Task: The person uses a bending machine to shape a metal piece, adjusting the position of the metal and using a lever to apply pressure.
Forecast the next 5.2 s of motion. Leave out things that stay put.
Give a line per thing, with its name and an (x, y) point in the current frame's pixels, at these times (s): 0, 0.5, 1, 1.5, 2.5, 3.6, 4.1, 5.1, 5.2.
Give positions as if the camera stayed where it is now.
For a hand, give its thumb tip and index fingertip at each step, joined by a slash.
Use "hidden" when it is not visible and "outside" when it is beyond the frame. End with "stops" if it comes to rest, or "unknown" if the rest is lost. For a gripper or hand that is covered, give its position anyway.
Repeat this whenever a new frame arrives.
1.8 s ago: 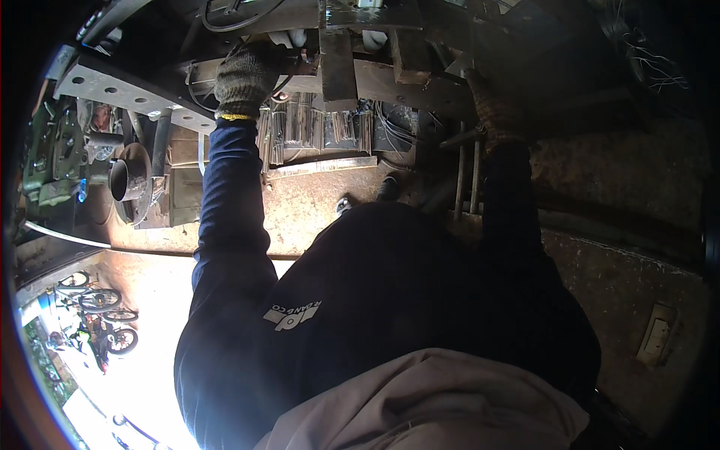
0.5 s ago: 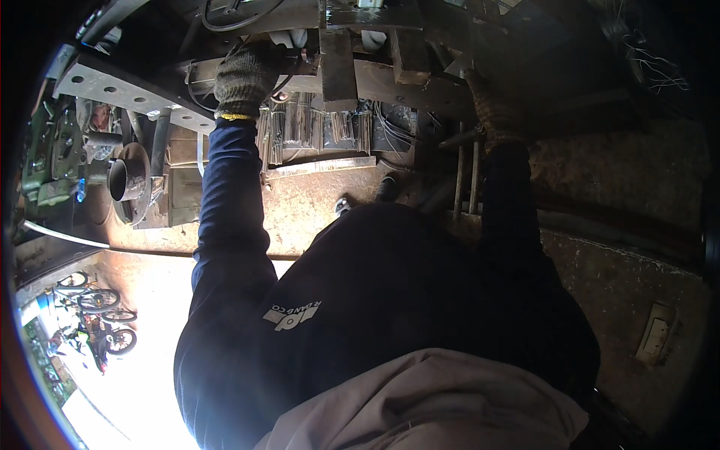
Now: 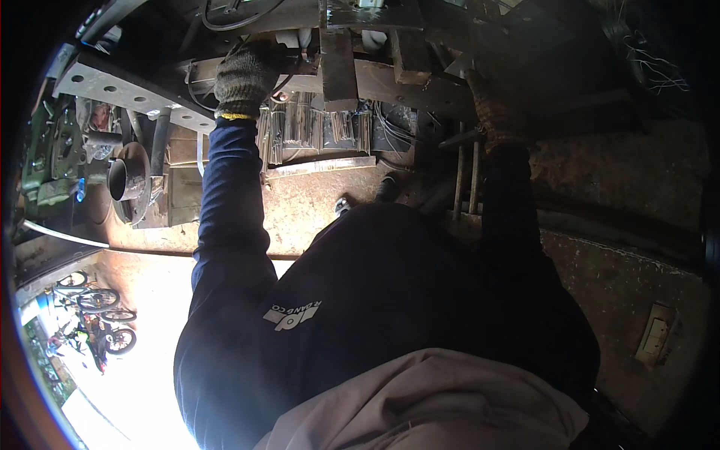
right hand: (467, 74)/(480, 57) (466, 73)/(482, 54) (468, 72)/(484, 51) (471, 73)/(480, 55) (396, 12)/outside (466, 54)/(473, 37) (508, 77)/(498, 63) (485, 86)/(493, 75) (485, 85)/(493, 75)

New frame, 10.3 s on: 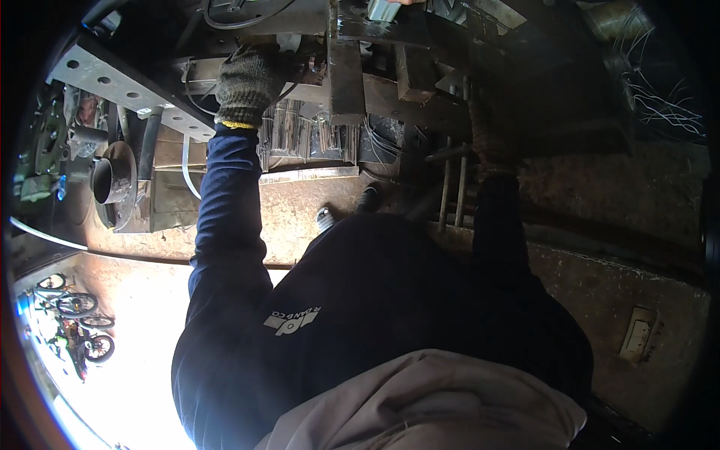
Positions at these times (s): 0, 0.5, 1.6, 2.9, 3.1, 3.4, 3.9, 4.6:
left hand: (292, 59)/(283, 48) (297, 61)/(286, 51) (340, 21)/(325, 4) (400, 23)/outside outside outside outside outside
right hand: (474, 100)/(479, 88) (471, 100)/(481, 86) (459, 106)/(475, 85) (445, 83)/(452, 66) (425, 78)/(432, 60) (436, 80)/(438, 64) (456, 67)/(457, 55) (381, 49)/(398, 27)

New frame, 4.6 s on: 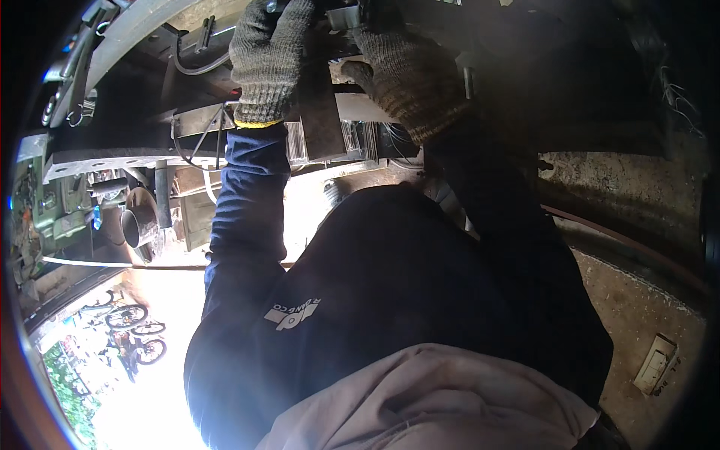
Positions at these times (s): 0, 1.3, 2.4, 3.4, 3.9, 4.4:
short dark metal tube: (286, 4) (281, 12) (305, 5) stops
left hand: (300, 3)/outside (282, 19)/(277, 10) (292, 25)/(290, 9) (284, 18)/(278, 3) stops
right hand: (352, 65)/(366, 31) (434, 38)/(447, 14) (441, 35)/(440, 17) (439, 36)/(438, 18) stops

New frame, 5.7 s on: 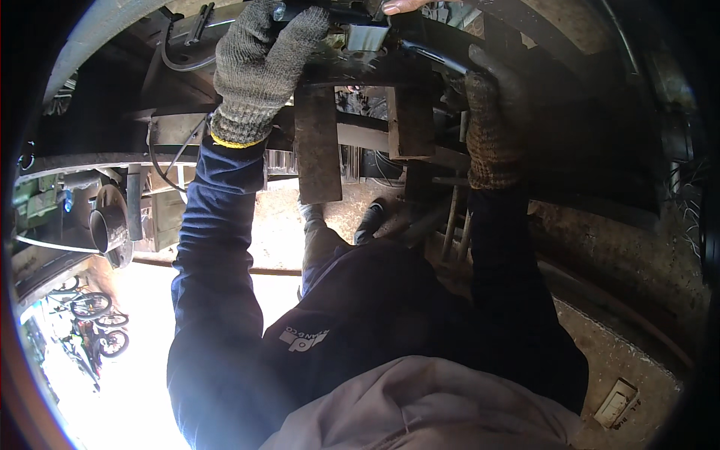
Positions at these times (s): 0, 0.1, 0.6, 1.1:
curved glossy black metal tube: (435, 55) (435, 54) (429, 38) (432, 31)
right hand: (471, 80)/(470, 53) (471, 78)/(472, 51) (463, 69)/(470, 38) (466, 58)/(472, 29)

